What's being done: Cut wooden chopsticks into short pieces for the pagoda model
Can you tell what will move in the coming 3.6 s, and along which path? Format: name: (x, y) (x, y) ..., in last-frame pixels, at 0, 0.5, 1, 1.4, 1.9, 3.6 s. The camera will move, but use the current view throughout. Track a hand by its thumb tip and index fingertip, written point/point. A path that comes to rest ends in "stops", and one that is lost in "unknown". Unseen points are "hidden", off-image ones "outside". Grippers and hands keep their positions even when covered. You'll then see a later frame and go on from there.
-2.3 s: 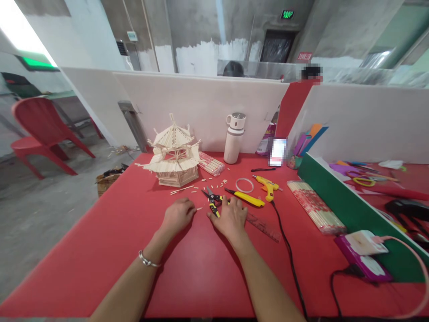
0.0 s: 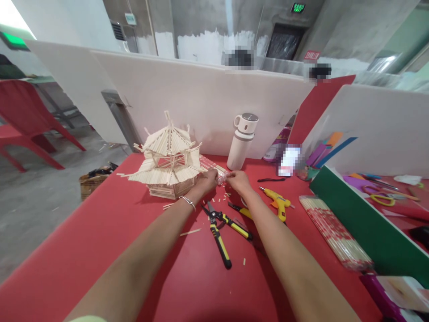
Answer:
left hand: (216, 181)/(216, 180) (216, 180)/(216, 180) (220, 182)/(219, 182) (219, 181)/(218, 182) (225, 178)/(220, 179) (219, 170)/(220, 176)
right hand: (223, 180)/(226, 179) (217, 180)/(222, 183) (222, 182)/(222, 184) (225, 180)/(222, 176) (227, 177)/(225, 176) (236, 173)/(233, 173)

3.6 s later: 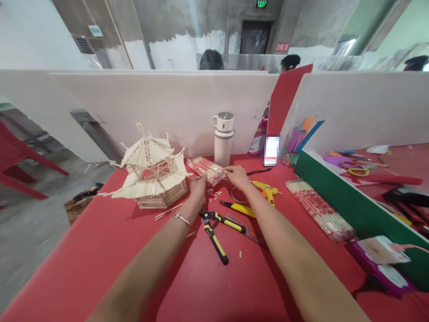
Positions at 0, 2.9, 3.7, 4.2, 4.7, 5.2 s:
plastic pack of chopsticks: (206, 170) (263, 168) (216, 174) (203, 174) stops
wooden chopstick: hidden hidden (181, 200) (182, 205) (212, 224) (198, 247)
clear chopstick wrapper with red print: hidden hidden (183, 200) (184, 207) (211, 228) (201, 260)
right hand: (224, 172)/(221, 173) (283, 173)/(278, 164) (206, 156)/(205, 163) (211, 180)/(215, 181) (223, 221)/(220, 212) (192, 243)/(186, 251)

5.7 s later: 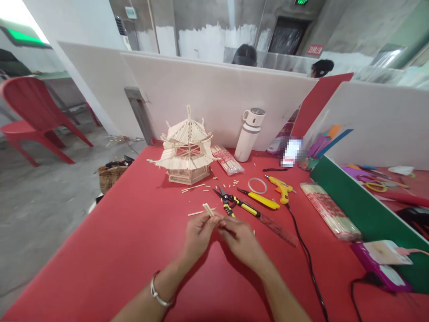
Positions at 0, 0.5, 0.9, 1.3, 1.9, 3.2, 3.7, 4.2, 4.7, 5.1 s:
black and yellow cutting pliers: (232, 204) (232, 204) (232, 204) (232, 204) (232, 204) (232, 204) (232, 204) (231, 203) (264, 196) (239, 215)
wooden chopstick: (212, 215) (237, 220) (310, 217) (270, 220) (246, 240) (255, 212) (197, 200) (203, 191) (211, 188) (198, 185)
wooden chopstick: hidden hidden (331, 230) (277, 224) (256, 244) (273, 218) (199, 210) hidden hidden hidden
clear chopstick wrapper with red print: (217, 221) (240, 237) (191, 300) (191, 289) stops
left hand: (220, 216)/(223, 224) (234, 228)/(234, 239) (222, 216)/(218, 211) (202, 187)/(202, 188) (218, 194)/(214, 191) unknown
right hand: (225, 228)/(214, 226) (244, 228)/(232, 220) (369, 185)/(344, 192) (268, 193)/(260, 199) (228, 209)/(227, 215) (271, 177)/(252, 190) (217, 177)/(215, 192) (228, 220)/(240, 200) (268, 195)/(249, 197) (242, 234)/(237, 211)

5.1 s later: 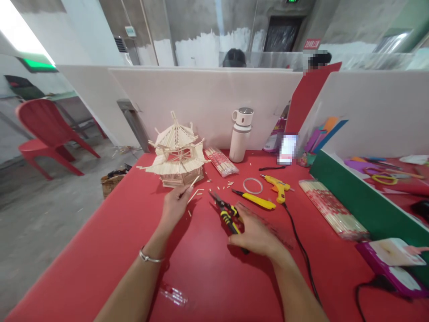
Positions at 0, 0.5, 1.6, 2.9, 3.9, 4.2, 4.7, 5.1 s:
black and yellow cutting pliers: (229, 217) (221, 226) (228, 242) (228, 242) (228, 242) (228, 242) (220, 229) (220, 231)
wooden chopstick: (188, 190) (194, 197) (207, 226) (209, 227) (211, 227) (204, 225) (200, 225) (196, 221)
transparent ruler: (276, 234) (276, 234) (222, 235) (217, 231) (217, 230) (249, 210) (262, 234) (262, 234)
left hand: (191, 189)/(194, 189) (199, 195)/(200, 194) (214, 199)/(213, 200) (215, 199)/(213, 200) (215, 200)/(212, 201) (213, 198)/(212, 198) (210, 198)/(210, 198) (207, 197)/(204, 199)
right hand: (232, 237)/(229, 214) (221, 237)/(228, 218) (218, 216)/(219, 224) (216, 218)/(217, 224) (216, 217)/(216, 223) (250, 209)/(246, 208) (216, 246)/(226, 218) (226, 246)/(233, 220)

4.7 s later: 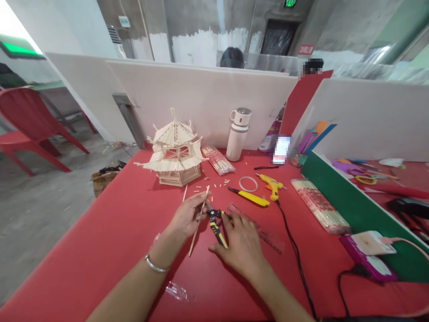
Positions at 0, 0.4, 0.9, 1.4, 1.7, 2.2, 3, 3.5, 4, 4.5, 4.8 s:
black and yellow cutting pliers: (219, 224) (218, 226) (232, 217) (215, 204) (216, 208) stops
wooden chopstick: (199, 221) (196, 217) (197, 201) (186, 202) (193, 196) (192, 197) (186, 203) stops
left hand: (209, 195)/(209, 194) (207, 194)/(203, 195) (208, 194)/(205, 193) (196, 187)/(195, 185) (202, 192)/(204, 191) (201, 192)/(204, 193) (202, 194)/(205, 197) (201, 194)/(205, 197) (203, 195)/(207, 197) stops
right hand: (214, 241)/(223, 214) (223, 241)/(230, 216) (239, 218)/(223, 223) (220, 230)/(221, 196) (221, 233)/(221, 198) (221, 234)/(220, 199) (217, 231)/(216, 202) (219, 232)/(215, 204) (221, 234)/(214, 207) (220, 232)/(216, 202) (222, 232)/(216, 207)

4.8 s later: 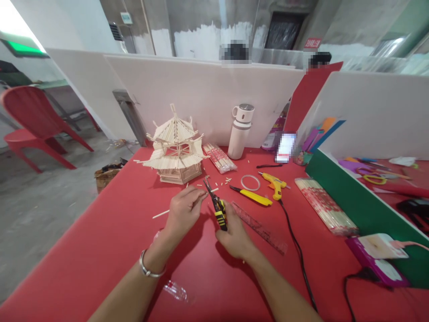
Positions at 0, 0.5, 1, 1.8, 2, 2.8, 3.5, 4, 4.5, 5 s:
black and yellow cutting pliers: (219, 208) (218, 209) (219, 209) (218, 209) (219, 210) (218, 210) (217, 209) (219, 210) (220, 217) (220, 221)
right hand: (222, 232)/(216, 206) (220, 232)/(215, 202) (221, 233)/(216, 203) (220, 232)/(216, 202) (221, 231)/(216, 202) (221, 231)/(215, 203) (220, 232)/(214, 207) (221, 232)/(214, 209) (223, 239)/(212, 216) (226, 246)/(209, 221)

